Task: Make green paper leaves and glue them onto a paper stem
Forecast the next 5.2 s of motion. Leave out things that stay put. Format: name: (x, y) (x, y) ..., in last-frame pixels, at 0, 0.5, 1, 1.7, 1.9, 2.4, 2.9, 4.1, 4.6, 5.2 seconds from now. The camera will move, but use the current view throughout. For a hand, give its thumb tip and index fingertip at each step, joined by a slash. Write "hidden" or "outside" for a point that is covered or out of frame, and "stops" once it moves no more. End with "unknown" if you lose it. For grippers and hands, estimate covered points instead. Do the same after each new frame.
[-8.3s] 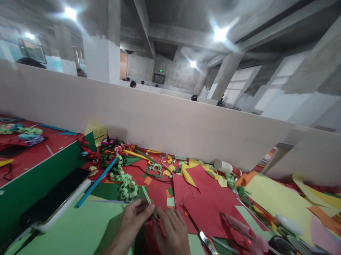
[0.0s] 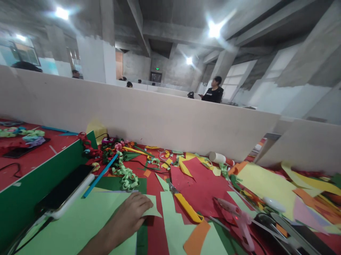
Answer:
light green paper strip (stem): (150, 206) (150, 207) (150, 206) (154, 204) (153, 197) (151, 203) stops
left hand: (139, 214)/(155, 209) (139, 215)/(155, 210) (142, 217)/(154, 213) (144, 210)/(154, 210) (146, 205)/(155, 197) (147, 207)/(152, 206) (151, 210)/(155, 210) (150, 210)/(155, 213) (151, 211)/(156, 214) (147, 210)/(154, 213)

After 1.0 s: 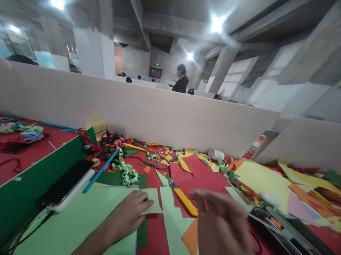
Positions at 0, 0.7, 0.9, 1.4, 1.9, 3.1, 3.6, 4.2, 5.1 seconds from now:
light green paper strip (stem): (150, 201) (154, 199) (153, 192) (151, 198) stops
left hand: (142, 211)/(153, 207) (144, 205)/(154, 204) (146, 200)/(155, 192) (147, 202)/(151, 201) (151, 205)/(154, 205) (150, 205)/(155, 208) (151, 205)/(156, 208) (147, 205)/(154, 207) (146, 205)/(151, 208)

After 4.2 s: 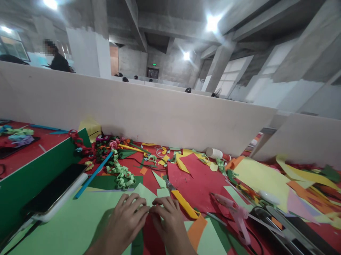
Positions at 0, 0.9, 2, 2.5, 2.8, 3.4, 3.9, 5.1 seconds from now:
light green paper strip (stem): (148, 200) (147, 201) (146, 203) (146, 203) (147, 204) (146, 206) (146, 208) (147, 213)
left hand: (143, 209)/(150, 211) (142, 209)/(147, 212) (141, 209)/(145, 214) (139, 211)/(145, 214) (140, 211)/(146, 214) (137, 210)/(144, 212) stops

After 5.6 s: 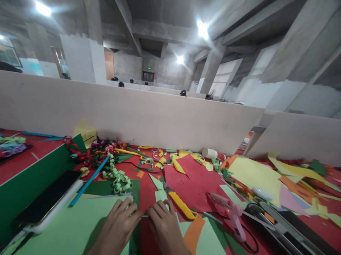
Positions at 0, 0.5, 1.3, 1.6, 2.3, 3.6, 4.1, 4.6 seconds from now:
light green paper strip (stem): (144, 216) (144, 216) (144, 214) (145, 215) (144, 217) (143, 213) (146, 207) (149, 204)
left hand: (136, 213)/(142, 216) (137, 213)/(142, 216) (136, 215)/(143, 217) (136, 216)/(143, 216) (136, 216)/(144, 209) (141, 212)/(143, 196) (152, 209)/(149, 217) (152, 206)/(150, 209)

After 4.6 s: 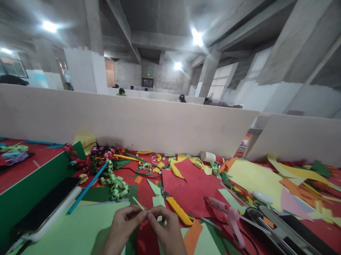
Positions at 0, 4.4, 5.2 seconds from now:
light green paper strip (stem): (144, 209) (157, 211) (156, 211)
left hand: (146, 211)/(146, 215) (155, 209)/(155, 214) (154, 209)/(154, 215)
right hand: (147, 211)/(146, 218) (228, 215)/(227, 219) (206, 237)/(204, 227)

